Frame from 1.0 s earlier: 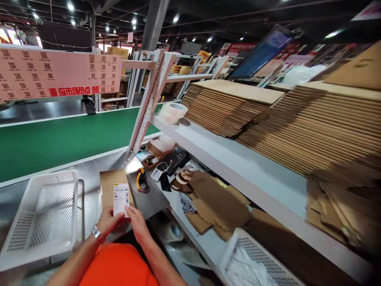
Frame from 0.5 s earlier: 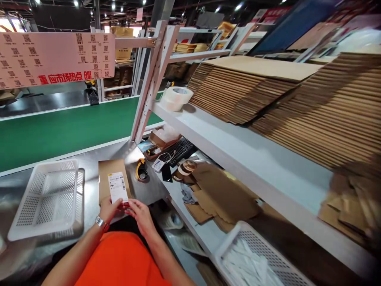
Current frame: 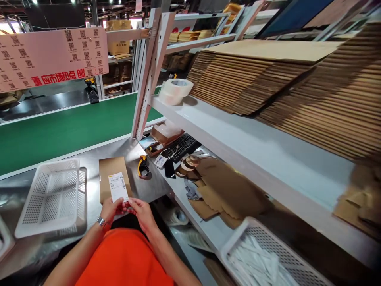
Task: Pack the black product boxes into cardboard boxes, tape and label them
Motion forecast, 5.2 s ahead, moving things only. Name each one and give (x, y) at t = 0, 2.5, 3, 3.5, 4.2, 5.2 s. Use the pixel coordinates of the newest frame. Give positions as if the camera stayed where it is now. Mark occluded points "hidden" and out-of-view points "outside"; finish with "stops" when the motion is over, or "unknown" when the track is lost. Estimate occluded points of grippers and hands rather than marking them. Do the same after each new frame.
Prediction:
white shipping label: (118, 188) (114, 171) (113, 176) (114, 177) (114, 177) hidden

